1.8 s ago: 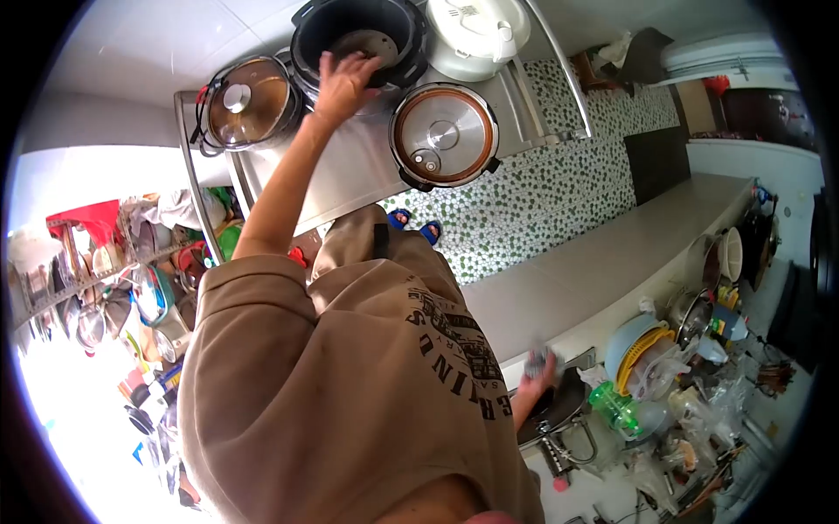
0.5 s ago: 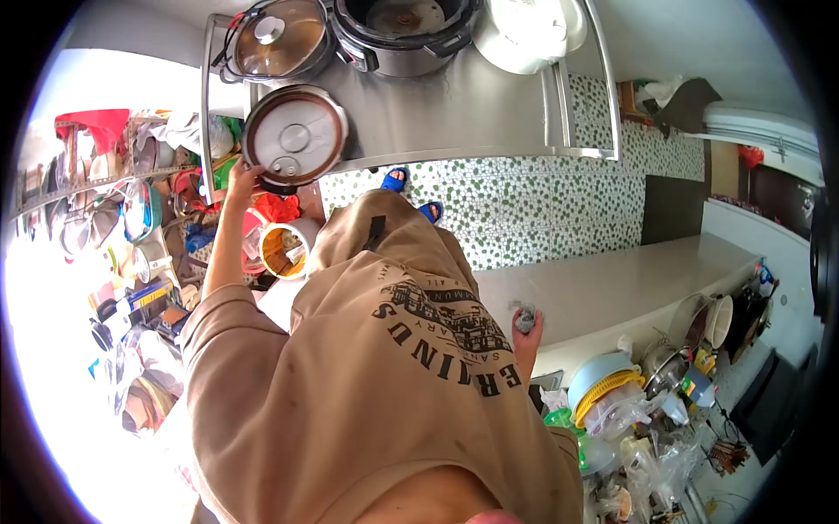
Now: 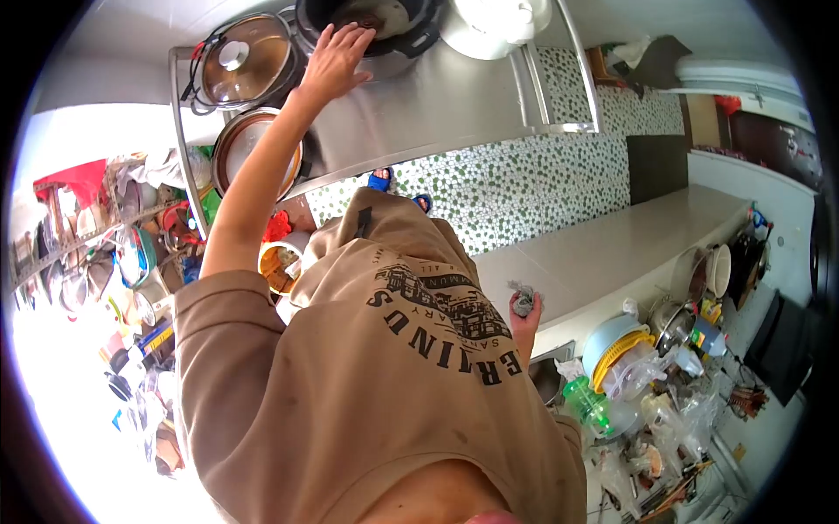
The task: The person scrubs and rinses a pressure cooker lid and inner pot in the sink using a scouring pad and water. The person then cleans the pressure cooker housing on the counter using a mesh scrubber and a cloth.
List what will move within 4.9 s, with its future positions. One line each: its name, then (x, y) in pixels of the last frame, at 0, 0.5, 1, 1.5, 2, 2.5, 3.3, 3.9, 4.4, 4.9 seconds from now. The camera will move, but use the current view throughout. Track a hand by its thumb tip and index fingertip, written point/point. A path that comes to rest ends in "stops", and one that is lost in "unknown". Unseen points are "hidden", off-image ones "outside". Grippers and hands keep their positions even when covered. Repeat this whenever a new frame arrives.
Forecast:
black and silver pressure cooker housing: (372, 21) (388, 61) (411, 91) (388, 83) (381, 75) (394, 78) (413, 87) (413, 91) (407, 89) (383, 81)
silver mesh scrubbing cloth: (522, 301) (509, 312) (502, 194) (456, 57) (455, 32) (434, 15) (497, 99) (525, 134) (475, 50) (392, 18)
left hand: (361, 68)/(367, 33) (413, 116)/(404, 94) (406, 131)/(405, 107) (341, 107)/(323, 62) (336, 106)/(319, 61) (338, 107)/(321, 61) (350, 91)/(344, 51) (357, 89)/(349, 50) (351, 94)/(342, 57) (347, 98)/(335, 70)
right hand: (537, 293)/(534, 292) (525, 303)/(522, 302) (531, 179)/(515, 169) (460, 65)/(466, 43) (454, 33)/(445, 20) (440, 24)/(439, 15) (485, 86)/(495, 84) (523, 124)/(533, 117) (476, 44)/(481, 29) (396, 22)/(387, 14)

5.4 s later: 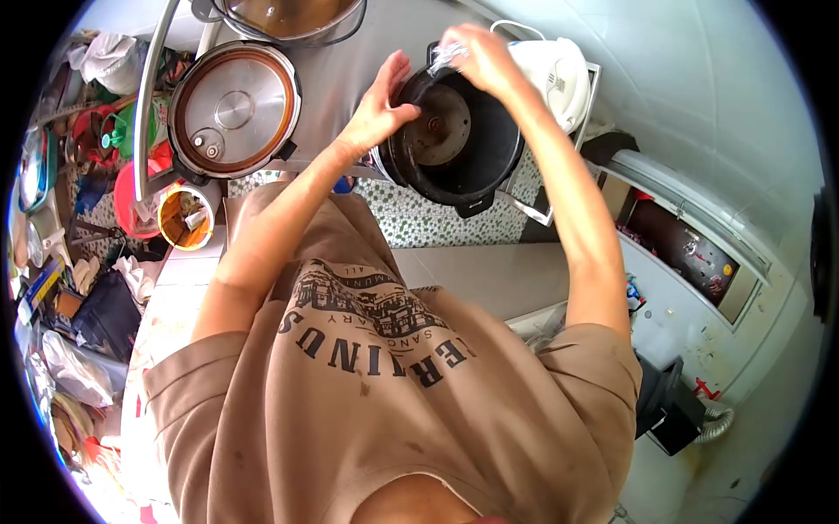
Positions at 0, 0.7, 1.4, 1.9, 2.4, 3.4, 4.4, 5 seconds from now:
black and silver pressure cooker housing: (452, 135) (444, 139) (456, 153) (449, 150) (455, 151) (453, 149) (446, 156) (453, 164)
silver mesh scrubbing cloth: (450, 56) (410, 81) (399, 120) (415, 91) (424, 100) (390, 163) (446, 257) (478, 227)
left hand: (410, 108)/(400, 54) (349, 67)/(384, 61) (395, 118)/(390, 76) (403, 93)/(412, 81) (406, 107)/(420, 95) (395, 167)/(391, 151) (406, 245)/(412, 237) (424, 190)/(430, 178)
right hand: (448, 56)/(440, 47) (405, 100)/(383, 91) (433, 109)/(426, 89) (441, 189)/(441, 180) (442, 193)/(440, 186) (438, 192)/(440, 188) (439, 261)/(453, 251) (469, 229)/(486, 226)

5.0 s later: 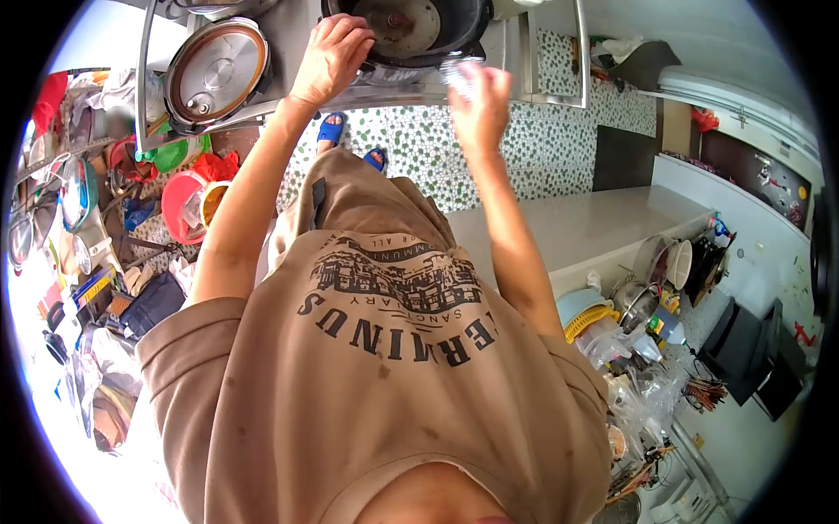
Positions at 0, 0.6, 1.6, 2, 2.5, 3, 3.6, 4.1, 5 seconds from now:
black and silver pressure cooker housing: (409, 26) (407, 39) (408, 43) (400, 41) (398, 28) stops
silver mesh scrubbing cloth: (461, 76) (442, 61) (441, 60) (396, 68) (375, 75) (338, 50) (436, 106) (424, 135) (402, 127)
left hand: (371, 46)/(373, 33) (376, 74)/(374, 42) (373, 75)/(374, 46) (343, 68)/(351, 20) outside outside (332, 58)/(347, 48) (396, 114)/(401, 105) (375, 122)/(376, 120)
right hand: (457, 87)/(466, 68) (429, 82)/(429, 66) (430, 81)/(422, 68) (408, 87)/(392, 67) (381, 90)/(378, 63) (350, 72)/(347, 48) (450, 90)/(433, 68) (439, 129)/(426, 111) (441, 123)/(434, 122)

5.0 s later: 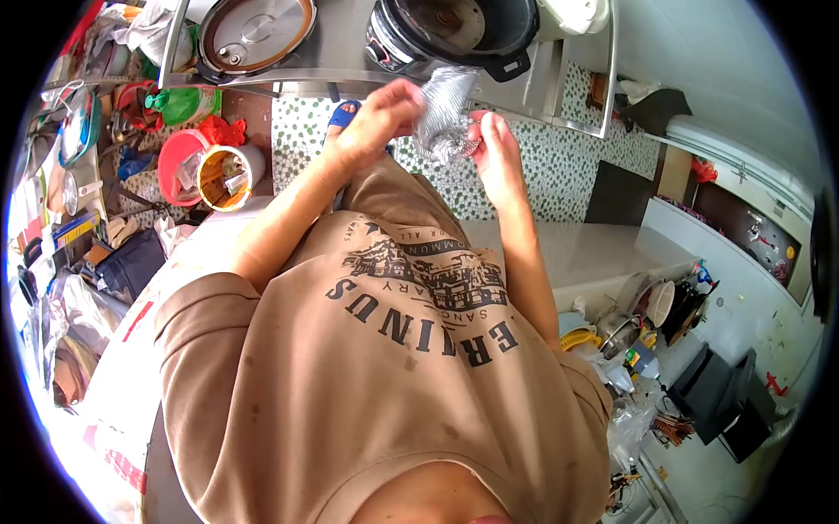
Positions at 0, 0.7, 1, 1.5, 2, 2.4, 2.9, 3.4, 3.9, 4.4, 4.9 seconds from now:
black and silver pressure cooker housing: (454, 26) (454, 26) (454, 26) (461, 5) (457, 3) (460, 5) (458, 2) (447, 7) (458, 4) stops
silver mesh scrubbing cloth: (446, 115) (474, 130) (549, 105) (487, 49) (519, 23) (524, 10) outside outside outside outside outside
left hand: (422, 105)/(423, 102) (435, 101)/(433, 102) (468, 51)/(476, 34) (456, 59)/(454, 41) (450, 61)/(448, 42) (454, 60)/(452, 42) (459, 63)/(456, 40) (486, 75)/(491, 47) (481, 80)/(483, 48) stops
right hand: (484, 120)/(473, 119) (516, 143)/(514, 134) (564, 99)/(562, 102) (498, 77)/(507, 59) (529, 47)/(532, 31) (539, 37)/(534, 20) (542, 13)/outside outside outside outside outside

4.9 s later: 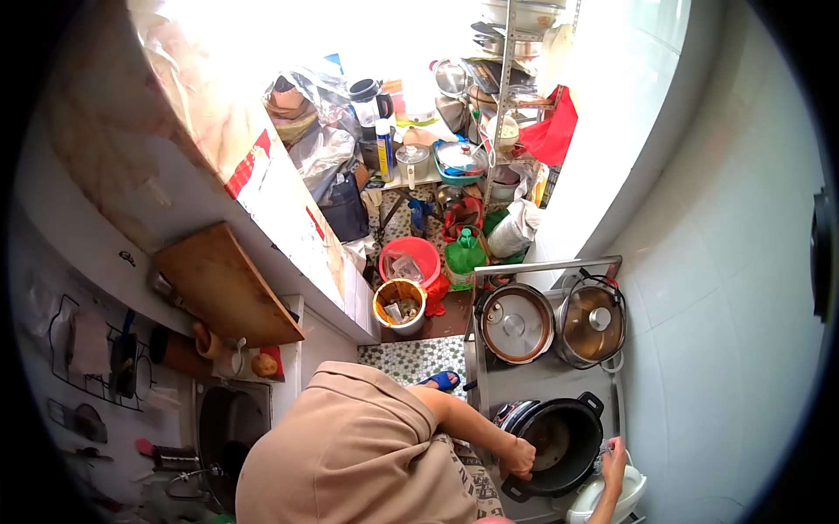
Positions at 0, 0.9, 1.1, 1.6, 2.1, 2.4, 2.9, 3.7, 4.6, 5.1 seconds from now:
silver mesh scrubbing cloth: (607, 449) (604, 417) (608, 428) (595, 406) (592, 390) (590, 393) (580, 398) (555, 392) (568, 407) (572, 439)
left hand: (497, 476)/(520, 469) (509, 478)/(525, 474) (508, 477)/(528, 472) (515, 476)/(525, 472) (520, 476)/(523, 473) (523, 478)/(523, 474) (525, 477)/(533, 475) (514, 475)/(522, 471) (505, 457)/(520, 457) (564, 398)/(580, 406)
right hand: (606, 446)/(610, 442) (605, 420)/(609, 416) (610, 424)/(611, 422) (601, 406)/(603, 406) (576, 400)/(577, 399) (576, 403)/(575, 399) (543, 407)/(546, 403) (551, 406)/(549, 405) (573, 421)/(576, 413) (601, 466)/(603, 450)

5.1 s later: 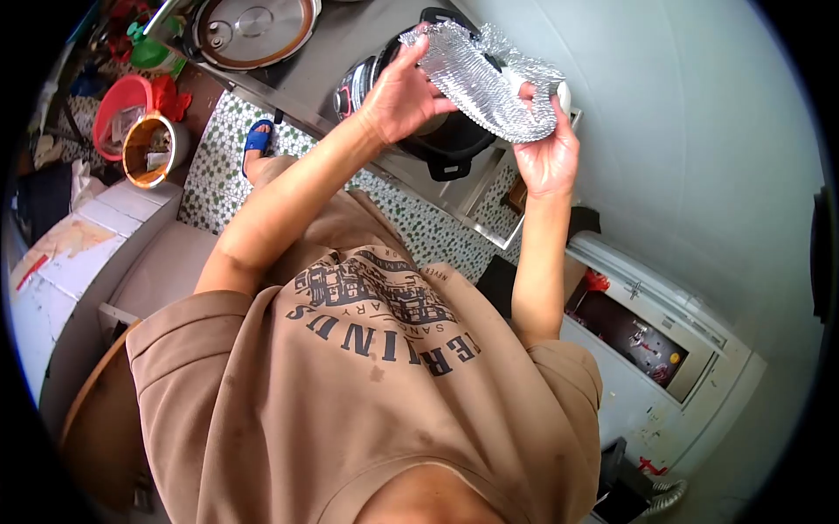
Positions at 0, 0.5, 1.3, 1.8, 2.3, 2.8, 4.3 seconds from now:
black and silver pressure cooker housing: (433, 110) (433, 110) (440, 93) (452, 93) (462, 97) (459, 90) (477, 103)
silver mesh scrubbing cloth: (488, 84) (342, 81) (403, 35) (461, 21) (433, 41) (459, 13) (380, 95)
left hand: (427, 37)/(455, 33) (335, 73)/(339, 51) (408, 38)/(412, 34) (442, 32)/(479, 19) (414, 43)/(439, 32) (446, 29)/(468, 22) (404, 97)/(407, 80)
right hand: (561, 104)/(544, 80) (477, 132)/(480, 117) (425, 137)/(424, 151) (431, 138)/(431, 152) (436, 138)/(439, 149) (439, 134)/(441, 144) (418, 154)/(450, 144)

